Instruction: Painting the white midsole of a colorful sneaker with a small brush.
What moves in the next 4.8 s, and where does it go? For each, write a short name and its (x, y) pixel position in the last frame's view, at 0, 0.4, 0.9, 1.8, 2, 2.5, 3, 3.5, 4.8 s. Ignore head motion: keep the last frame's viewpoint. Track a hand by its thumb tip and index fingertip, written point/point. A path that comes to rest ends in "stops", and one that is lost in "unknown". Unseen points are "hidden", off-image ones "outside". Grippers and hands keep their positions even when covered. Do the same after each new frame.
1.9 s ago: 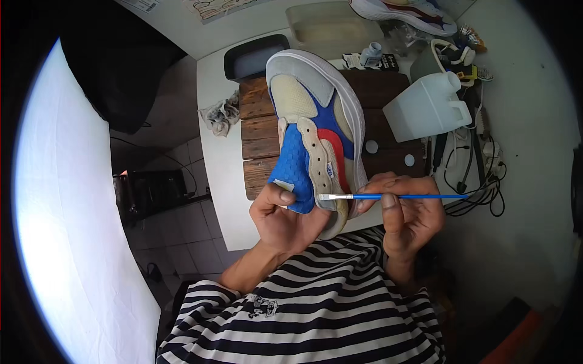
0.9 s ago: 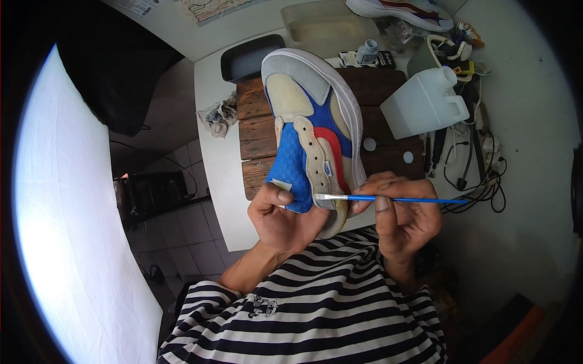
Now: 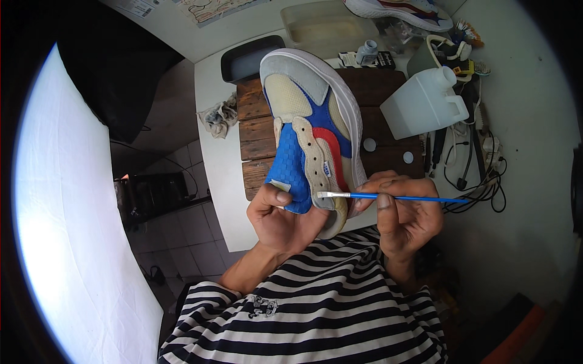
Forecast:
small blue paintbrush: (394, 197) (397, 190) (430, 164) (426, 182) (396, 190) (387, 188) (383, 188) (383, 191) (393, 198)
left hand: (284, 199)/(312, 140) (285, 199)/(314, 142) (275, 186)/(306, 139) (282, 183)/(317, 133) (284, 186)/(320, 136) stops
right hand: (377, 198)/(386, 188) (386, 189)/(395, 180) (417, 160)/(425, 154) (429, 180)/(436, 170) (393, 187)/(400, 178) (379, 186)/(385, 178) (374, 186)/(381, 178) (370, 189)/(379, 179) (379, 199)/(388, 189)

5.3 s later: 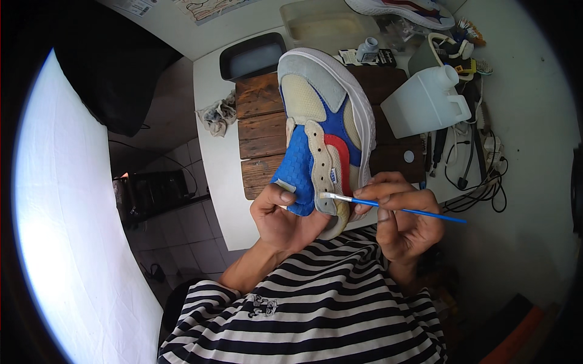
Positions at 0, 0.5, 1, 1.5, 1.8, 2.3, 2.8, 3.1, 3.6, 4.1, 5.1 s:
small blue paintbrush: (394, 207) (445, 178) (405, 144) (425, 192) (403, 193) (400, 192) (402, 194) (405, 195) (405, 199) (404, 196) (404, 208)
right hand: (378, 208)/(387, 201) (437, 175)/(446, 168) (391, 145)/(397, 139) (431, 187)/(435, 179) (398, 192)/(403, 184) (396, 193)/(401, 182) (398, 194)/(403, 186) (398, 196)/(404, 188) (396, 198)/(404, 192) (394, 196)/(402, 190) (392, 203)/(401, 199)

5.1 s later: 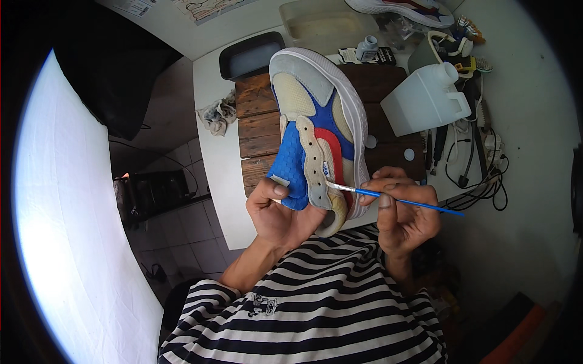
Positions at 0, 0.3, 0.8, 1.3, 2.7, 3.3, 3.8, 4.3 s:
multicolored sneaker: (320, 140) (321, 140) (317, 141) (323, 141) (318, 141) (316, 140) (322, 140) (333, 140)
small blue paintbrush: (395, 199) (396, 202) (394, 207) (395, 197) (438, 174) (401, 146) (425, 156) (404, 195)
left hand: (279, 193)/(318, 140) (279, 191)/(316, 138) (278, 190)/(313, 138) (281, 194)/(318, 142) (270, 184)/(307, 139) (271, 186)/(308, 140) (280, 187)/(314, 136) (289, 191)/(324, 141)
right hand: (383, 195)/(392, 190) (384, 196)/(394, 190) (378, 206)/(391, 198) (384, 196)/(393, 187) (424, 173)/(434, 166) (389, 145)/(394, 138) (415, 153)/(421, 149) (401, 193)/(409, 183)

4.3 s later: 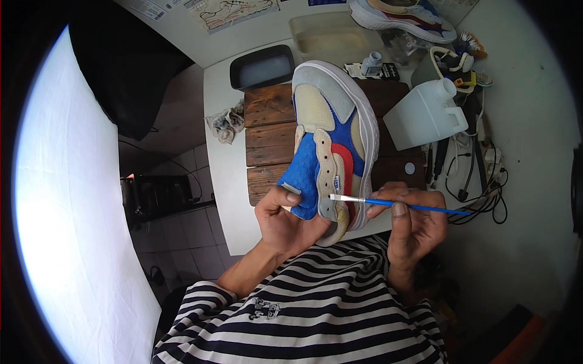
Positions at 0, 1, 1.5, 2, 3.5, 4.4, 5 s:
small blue paintbrush: (400, 205) (389, 203) (396, 206) (395, 220) (423, 168) (403, 203) (395, 203)
left hand: (291, 199)/(327, 152) (293, 199)/(326, 152) (292, 199)/(325, 148) (293, 203)/(326, 150) (278, 193)/(314, 148) (282, 195)/(318, 155) (284, 199)/(323, 156)
right hand: (397, 203)/(405, 193) (383, 202)/(389, 194) (383, 205)/(392, 198) (375, 218)/(389, 208) (410, 163)/(418, 159) (406, 198)/(413, 189) (382, 199)/(392, 192)

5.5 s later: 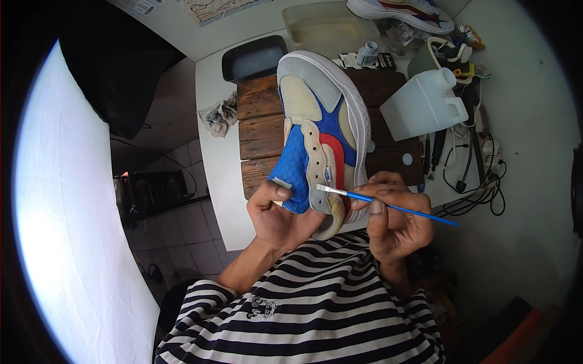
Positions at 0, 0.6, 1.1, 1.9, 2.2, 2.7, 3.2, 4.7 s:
small blue paintbrush: (387, 205) (391, 202) (394, 203) (412, 157) (403, 151) (419, 193) (391, 191) (392, 198)
left hand: (282, 192)/(320, 145) (283, 192)/(319, 145) (282, 193)/(319, 145) (274, 189)/(306, 144) (279, 190)/(311, 146) (281, 193)/(316, 148) (289, 196)/(325, 152) (292, 199)/(322, 148)
right hand: (373, 201)/(387, 194) (377, 198)/(390, 191) (379, 198)/(392, 192) (403, 155)/(409, 150) (393, 149)/(396, 145) (426, 190)/(430, 178) (383, 188)/(390, 180) (381, 194)/(393, 188)

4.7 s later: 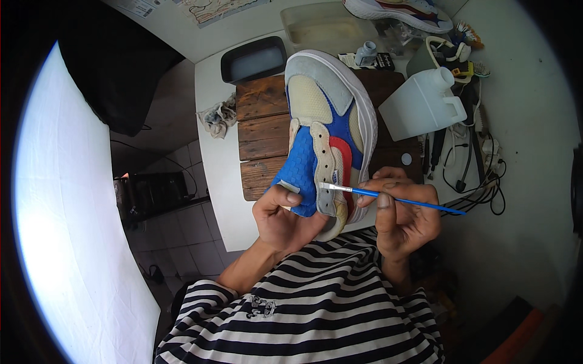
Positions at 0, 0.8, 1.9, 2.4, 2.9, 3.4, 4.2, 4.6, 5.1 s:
multicolored sneaker: (331, 144) (332, 145) (310, 147) (314, 145) (320, 145) stops
small blue paintbrush: (393, 198) (399, 209) (407, 155) (401, 194) (389, 190) (387, 194) (371, 226) stops
left hand: (292, 200)/(322, 148) (294, 200)/(321, 147) (263, 187)/(299, 144) (269, 191)/(307, 149) (277, 196)/(315, 149) (281, 196)/(317, 152) (279, 194)/(312, 144) stops
right hand: (381, 195)/(393, 188) (381, 203)/(394, 196) (396, 153)/(400, 148) (398, 192)/(405, 182) (377, 189)/(386, 181) (373, 192)/(383, 184) (356, 226)/(368, 219) (358, 226)/(372, 218) (361, 219)/(372, 216)

